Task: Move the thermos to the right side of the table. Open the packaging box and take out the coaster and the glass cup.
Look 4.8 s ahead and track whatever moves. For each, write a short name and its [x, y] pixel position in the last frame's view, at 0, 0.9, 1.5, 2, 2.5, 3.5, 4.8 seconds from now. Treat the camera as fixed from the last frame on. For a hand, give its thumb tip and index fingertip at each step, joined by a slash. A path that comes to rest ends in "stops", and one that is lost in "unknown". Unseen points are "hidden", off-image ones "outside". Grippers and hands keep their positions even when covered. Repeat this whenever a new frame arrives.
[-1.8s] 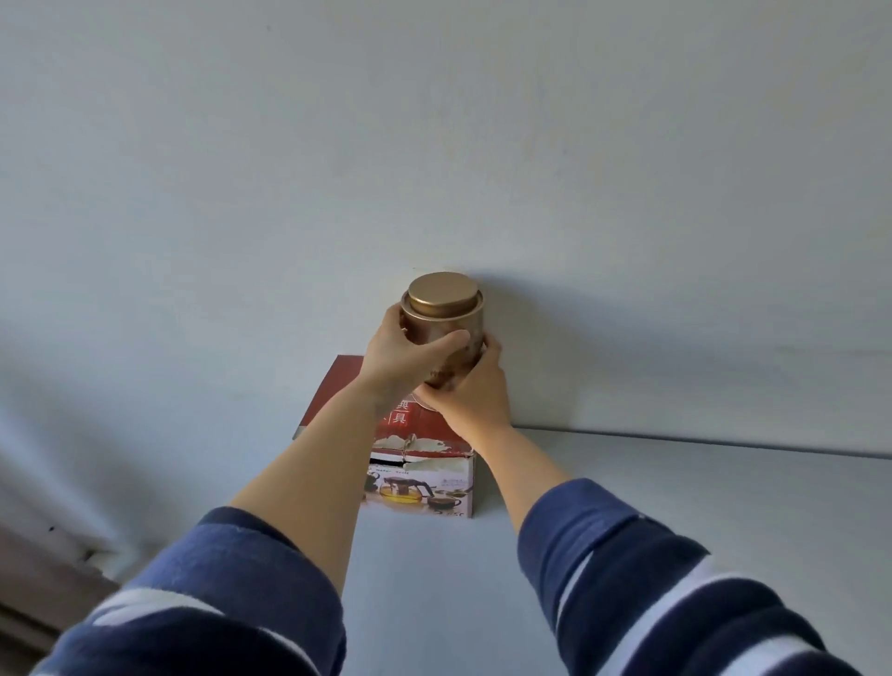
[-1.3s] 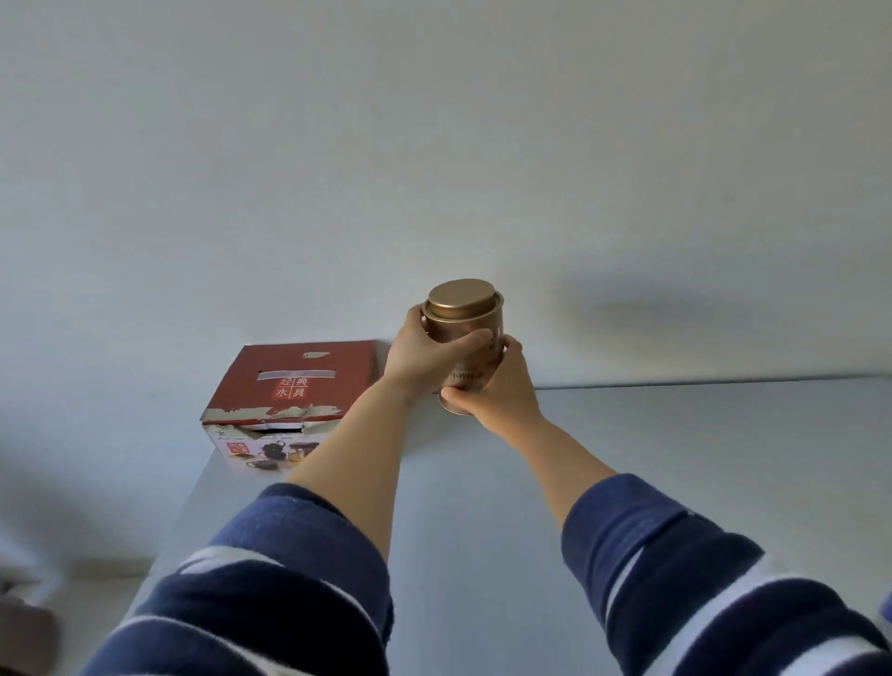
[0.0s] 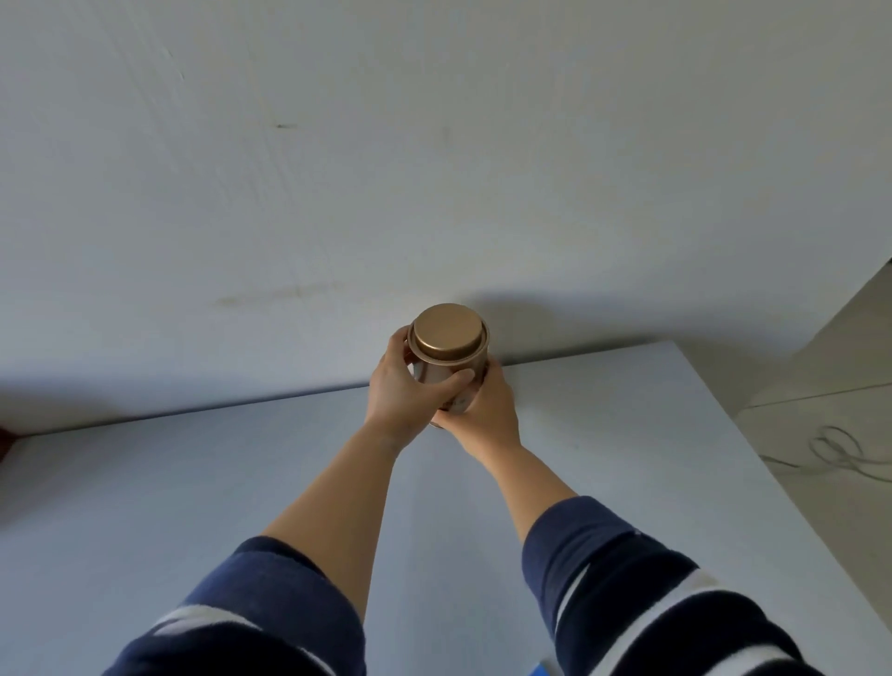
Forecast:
red cardboard packaging box: [6, 443] [6, 443] [6, 443] [6, 443] outside outside outside
left hand: [469, 374]/[423, 328] [365, 437]/[344, 391] outside outside outside outside outside
right hand: [425, 413]/[465, 358] [418, 484]/[474, 411] outside/[1, 570] outside outside outside outside

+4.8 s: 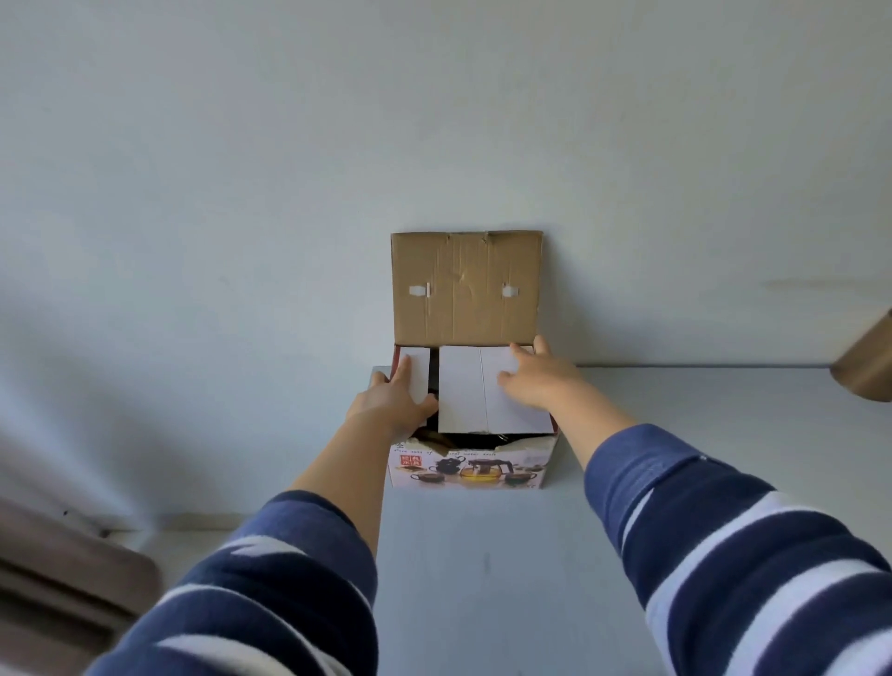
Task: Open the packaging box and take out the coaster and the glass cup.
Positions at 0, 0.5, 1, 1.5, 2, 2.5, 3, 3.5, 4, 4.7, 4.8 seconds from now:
round wooden coaster stack: hidden hidden [507, 377] [505, 378] [501, 373] [528, 364] [637, 388] [772, 422] [753, 379] [770, 381] [770, 381]
left hand: [431, 395]/[406, 354] [425, 389]/[402, 356] [362, 392]/[355, 375] [445, 396]/[385, 367] [446, 395]/[386, 366] [446, 394]/[387, 366] [537, 375]/[516, 350] [704, 474]/[676, 438] [712, 481]/[682, 446] [696, 474]/[681, 446] [667, 453]/[672, 433]
right hand: [499, 372]/[511, 338] [497, 401]/[516, 362] [564, 423]/[578, 448] [499, 369]/[510, 353] [479, 399]/[508, 355] [502, 378]/[533, 344] [615, 394]/[638, 372] [757, 433]/[778, 409] [735, 395]/[757, 370] [741, 449]/[733, 429] [723, 442]/[712, 426]

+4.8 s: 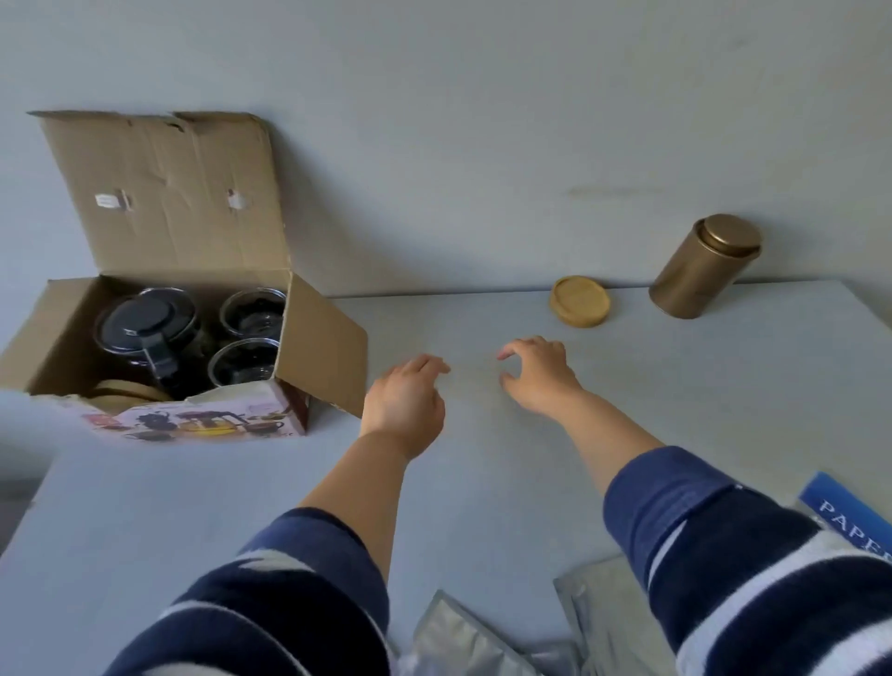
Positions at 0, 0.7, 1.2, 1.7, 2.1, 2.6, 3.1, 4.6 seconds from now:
round wooden coaster stack: [130, 392] [130, 392] [120, 389] [123, 373] [135, 320] [366, 349] [497, 342] [489, 305]
left hand: [429, 387]/[444, 364] [81, 370]/[75, 321] [74, 378]/[74, 318] [53, 323]/[85, 316] [93, 312]/[98, 303] [331, 322]/[342, 283] [420, 421]/[403, 380] [400, 413]/[405, 375]
right hand: [501, 370]/[498, 353] [145, 359]/[135, 351] [128, 370]/[132, 372] [127, 372]/[118, 362] [143, 329]/[176, 310] [308, 340]/[336, 339] [477, 362]/[499, 334] [466, 354]/[473, 330]

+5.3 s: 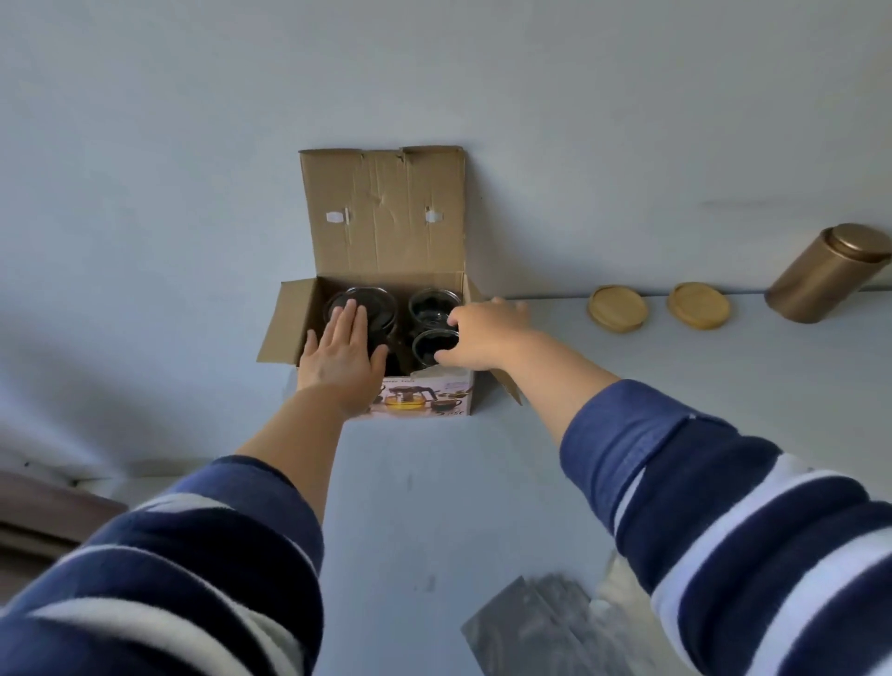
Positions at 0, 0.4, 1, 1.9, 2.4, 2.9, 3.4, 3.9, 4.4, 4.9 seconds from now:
glass cup with black handle: [436, 347] [435, 348] [460, 293] [671, 393] [676, 398] stops
glass cup with black handle: hidden hidden [439, 359] [439, 359] [439, 359] hidden hidden hidden [426, 349] [467, 308]
left hand: [381, 341]/[358, 302] [383, 342]/[358, 303] [383, 343]/[358, 305] [588, 458]/[547, 399] [588, 458]/[547, 399] [471, 308]/[481, 287] [380, 343]/[354, 306] stops
right hand: [434, 351]/[450, 326] [428, 362]/[453, 339] [433, 310]/[481, 265] [648, 406]/[692, 378] [647, 406]/[711, 367] [542, 329]/[534, 309] [431, 357]/[436, 342] [436, 377]/[445, 373] [405, 373]/[448, 324] [441, 329]/[486, 278]

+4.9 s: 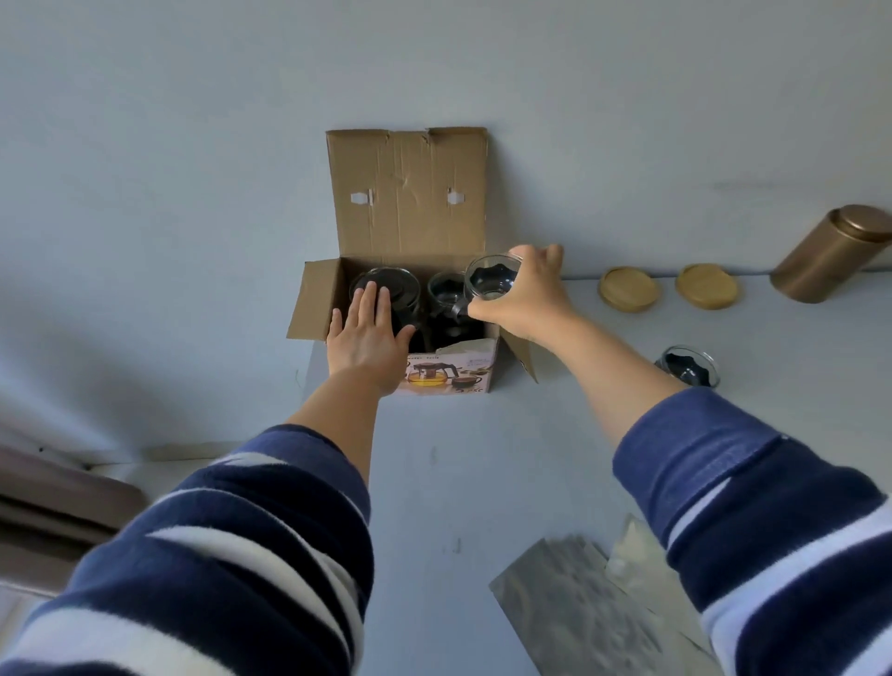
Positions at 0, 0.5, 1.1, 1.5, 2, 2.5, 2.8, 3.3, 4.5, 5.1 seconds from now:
glass cup with black handle: [492, 284] [675, 385] [724, 440] [722, 434] [730, 432] stops
glass cup with black handle: [449, 293] [449, 293] [449, 293] [449, 293] [449, 293] [449, 293] [451, 294] [459, 283] [769, 359] [774, 363]
left hand: [406, 321]/[379, 283] [545, 349]/[550, 309] [612, 463]/[572, 405] [612, 462]/[573, 405] [557, 337]/[567, 315] [404, 312]/[383, 277] [401, 314]/[382, 281] [402, 312]/[384, 280] [629, 434]/[596, 383] [628, 434]/[596, 384]
right hand: [467, 304]/[507, 257] [644, 398]/[687, 361] [695, 449]/[734, 414] [692, 444]/[736, 407] [651, 364]/[651, 331] [454, 314]/[467, 269] [438, 320]/[475, 277] [440, 309]/[470, 252] [733, 365]/[789, 346] [736, 378]/[808, 345]

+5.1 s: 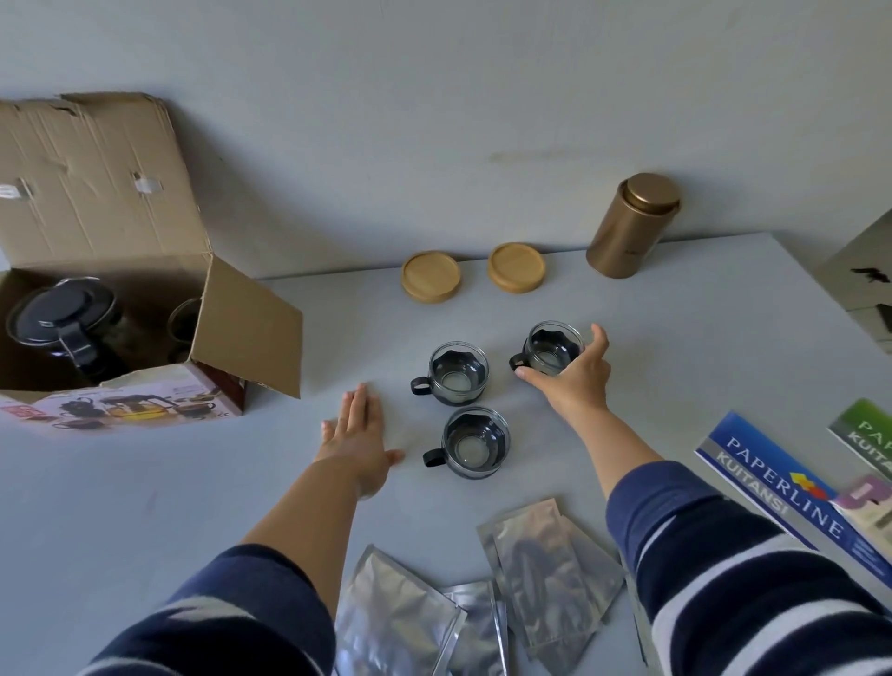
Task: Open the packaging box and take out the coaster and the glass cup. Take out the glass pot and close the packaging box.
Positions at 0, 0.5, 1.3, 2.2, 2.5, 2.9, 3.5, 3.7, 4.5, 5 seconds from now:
glass cup with black handle: [187, 325] [187, 325] [173, 338] [142, 288] [183, 278] [407, 331] [573, 418] [573, 427] [554, 440] [554, 440]
left hand: [396, 445]/[369, 391] [335, 415]/[348, 366] [68, 338]/[31, 297] [68, 335]/[33, 296] [72, 337]/[31, 296] [266, 341]/[244, 293] [413, 455]/[386, 405] [413, 455]/[387, 405] [327, 395]/[335, 353] [16, 355]/outside
right hand: [516, 370]/[590, 328] [492, 357]/[515, 287] [185, 344]/[187, 296] [161, 323]/[150, 243] [163, 305]/[219, 235] [381, 345]/[444, 292] [539, 426]/[591, 387] [541, 439]/[591, 400] [491, 366]/[502, 315] [156, 354]/[145, 329]

